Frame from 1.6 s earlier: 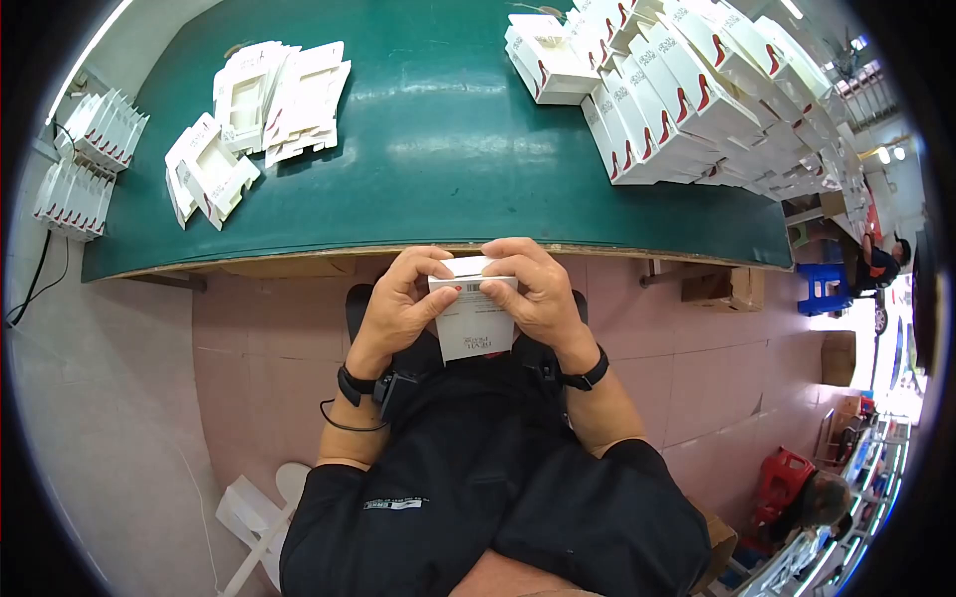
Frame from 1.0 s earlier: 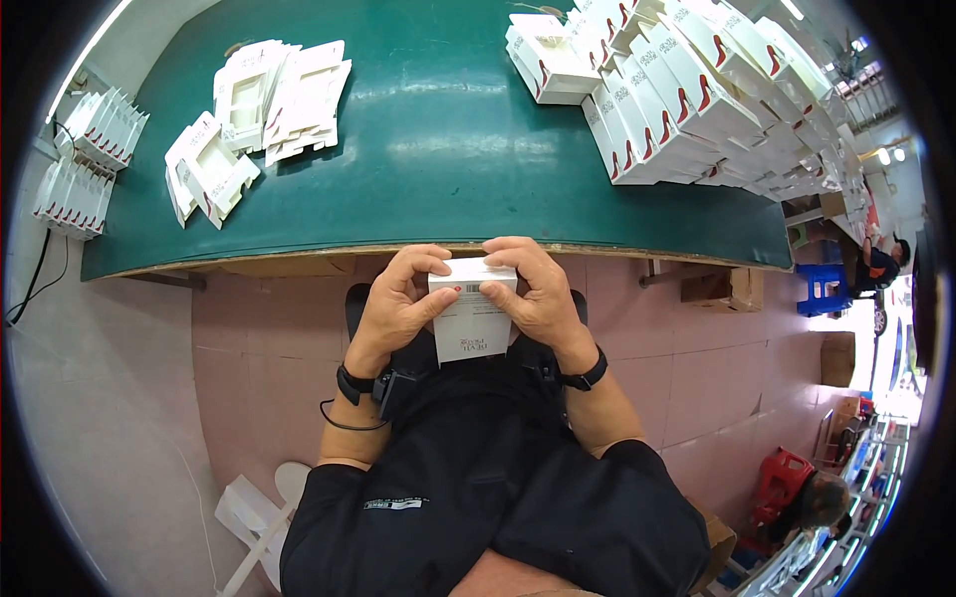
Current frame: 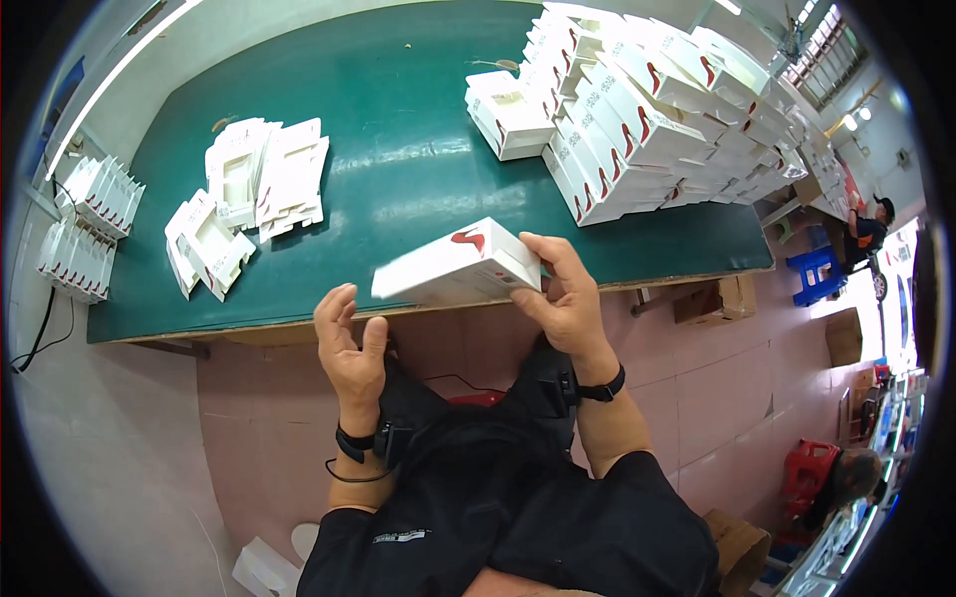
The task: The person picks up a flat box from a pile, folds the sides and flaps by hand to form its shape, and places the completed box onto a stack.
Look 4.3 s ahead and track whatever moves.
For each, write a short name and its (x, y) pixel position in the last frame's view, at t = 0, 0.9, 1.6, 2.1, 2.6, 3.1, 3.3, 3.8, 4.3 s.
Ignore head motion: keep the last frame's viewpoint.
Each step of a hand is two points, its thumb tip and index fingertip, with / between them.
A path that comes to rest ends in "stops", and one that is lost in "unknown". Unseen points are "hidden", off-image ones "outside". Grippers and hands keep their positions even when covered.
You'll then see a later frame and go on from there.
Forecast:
white window carton: (460, 264) (419, 223) (515, 88) stops
left hand: (388, 319)/(353, 285) (434, 286)/(398, 257) (433, 291)/(413, 264) (423, 286)/(404, 258) (295, 212)/(270, 201) (292, 216)/(268, 206) (287, 212)/(261, 203) (292, 212)/(262, 204) (286, 221)/(267, 209)
right hand: (511, 292)/(516, 245) (446, 303)/(464, 248) (511, 120)/(538, 98) (480, 248)/(488, 228) (482, 265)/(488, 258) (480, 268)/(485, 261) unknown

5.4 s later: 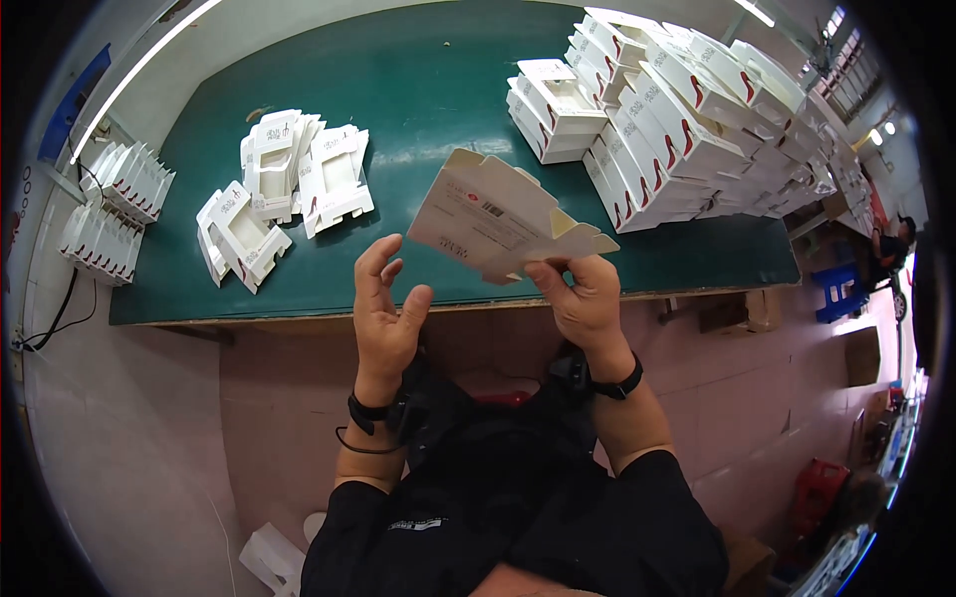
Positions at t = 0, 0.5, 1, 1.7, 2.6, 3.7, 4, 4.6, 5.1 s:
white window carton: (500, 219) (489, 276) (478, 303) (489, 313) (499, 325) (499, 336) (501, 340) (497, 346) (498, 352)
left hand: (423, 282)/(392, 237) (479, 315)/(458, 269) (445, 310)/(447, 268) (457, 316)/(450, 272) (477, 355)/(457, 282) (478, 353)/(448, 293) (477, 352)/(477, 303) (474, 358)/(477, 313) (482, 350)/(493, 318)
right hand: (527, 272)/(531, 259) (501, 293)/(508, 263) (494, 321)/(496, 273) (506, 315)/(518, 253) (520, 324)/(531, 276) (520, 327)/(537, 277) (518, 327)/(529, 288) (516, 329)/(513, 310) (516, 331)/(513, 314)

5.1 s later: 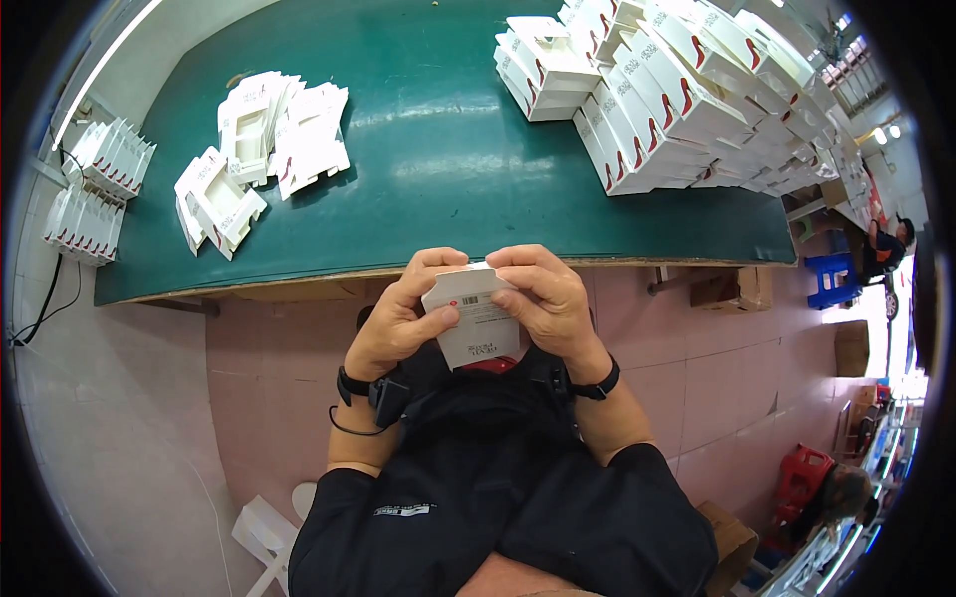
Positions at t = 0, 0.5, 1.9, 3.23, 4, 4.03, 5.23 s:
white window carton: (474, 316) (474, 311) (479, 314) (476, 283) (452, 215) (457, 211) (550, 17)
left hand: (458, 314)/(470, 280) (452, 298)/(454, 272) (467, 307)/(461, 284) (451, 300)/(445, 257) (389, 256)/(402, 239) (393, 253)/(404, 237) (451, 242)/(432, 224)
right hand: (495, 294)/(492, 276) (496, 290)/(496, 255) (492, 302)/(501, 281) (513, 286)/(518, 233) (519, 268)/(511, 249) (513, 270)/(505, 251) (544, 67)/(585, 46)

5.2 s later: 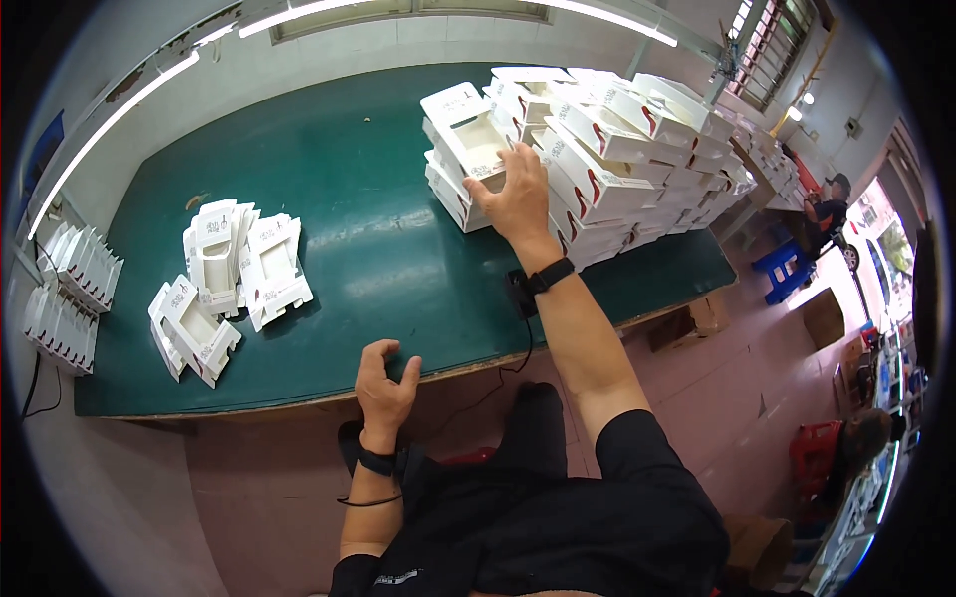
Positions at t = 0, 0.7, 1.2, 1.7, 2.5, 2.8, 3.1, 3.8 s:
white window carton: (275, 272) (275, 272) (275, 272) (273, 269) (277, 277) (323, 293) (419, 332) (418, 344)
left hand: (413, 358)/(394, 345) (415, 360)/(395, 341) (271, 315)/(244, 312) (261, 311)/(243, 306) (267, 310)/(258, 307) (311, 343)/(301, 328) (384, 381)/(376, 348) (404, 386)/(385, 345)
right hand: (468, 184)/(501, 154) (467, 205)/(488, 179) (458, 336)/(464, 317) (459, 337)/(463, 325) (455, 337)/(459, 330) (451, 339)/(452, 314) (442, 332)/(446, 302) (451, 371)/(451, 350)

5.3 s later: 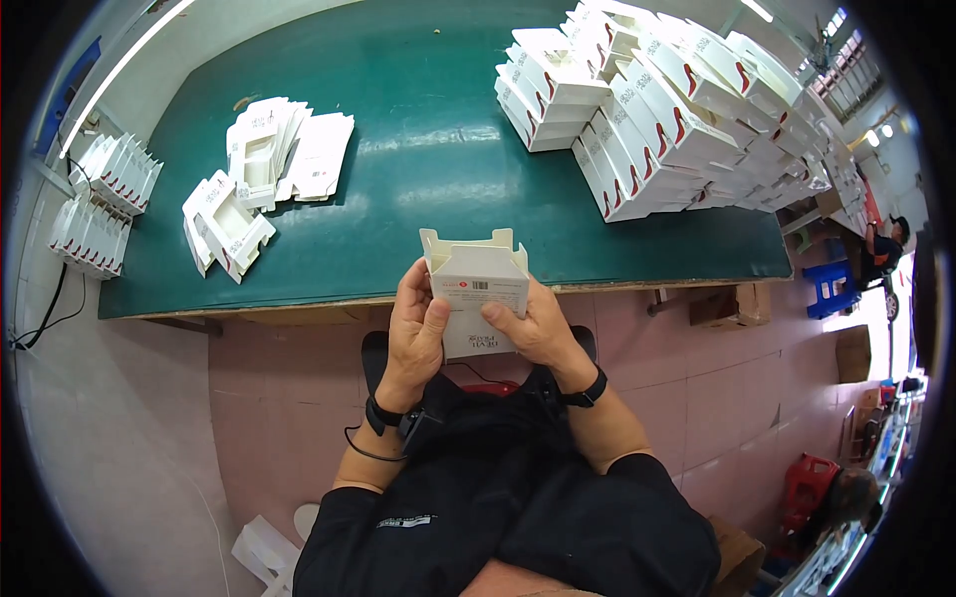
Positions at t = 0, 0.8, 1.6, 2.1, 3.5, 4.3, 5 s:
white window carton: (478, 294) (478, 306) (482, 324) (478, 332) (485, 339) (485, 344) (483, 352)
left hand: (443, 300)/(430, 255) (451, 323)/(425, 253) (454, 340)/(431, 268) (455, 348)/(422, 284) (456, 348)/(459, 301) (459, 353)/(460, 296) (459, 355)/(467, 311)
right hand: (480, 311)/(484, 268) (496, 303)/(510, 241) (499, 319)/(508, 262) (496, 328)/(505, 266) (508, 322)/(511, 281) (509, 324)/(510, 285) (507, 327)/(507, 308)

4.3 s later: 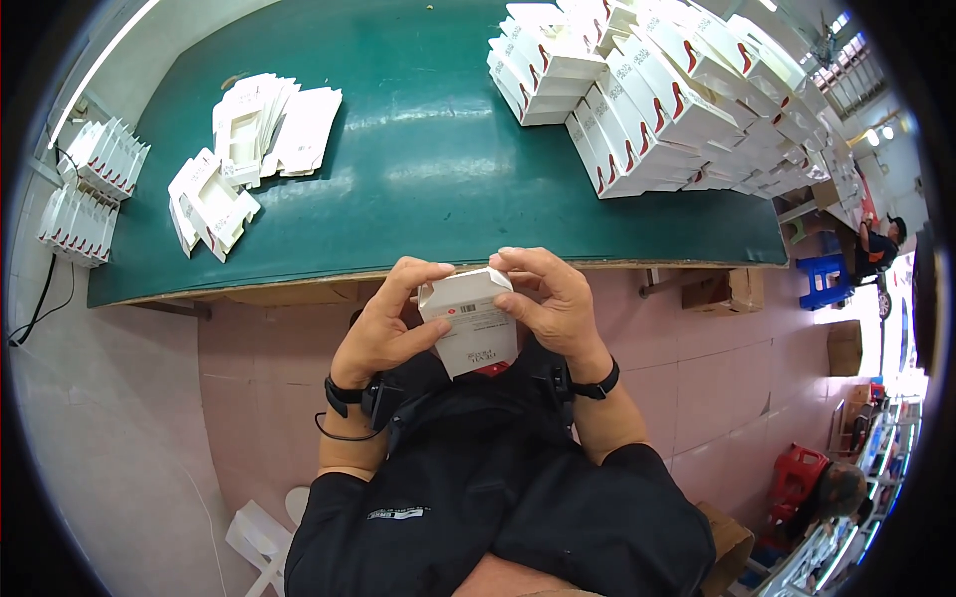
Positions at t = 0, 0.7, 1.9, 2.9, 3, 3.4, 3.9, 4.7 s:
white window carton: (472, 319) (470, 328) (466, 314) (471, 309) (471, 309) (470, 306) (464, 307) (433, 259)
left hand: (446, 329)/(447, 270) (446, 331)/(454, 285) (454, 303)/(445, 258) (457, 313)/(452, 283) (458, 312)/(452, 282) (458, 309)/(447, 270) (449, 298)/(438, 258) (425, 299)/(430, 251)
right hand: (498, 299)/(499, 258) (496, 302)/(496, 282) (481, 301)/(487, 260) (485, 299)/(492, 280) (487, 300)/(495, 280) (487, 294)/(501, 261) (492, 294)/(500, 262) (479, 312)/(494, 227)

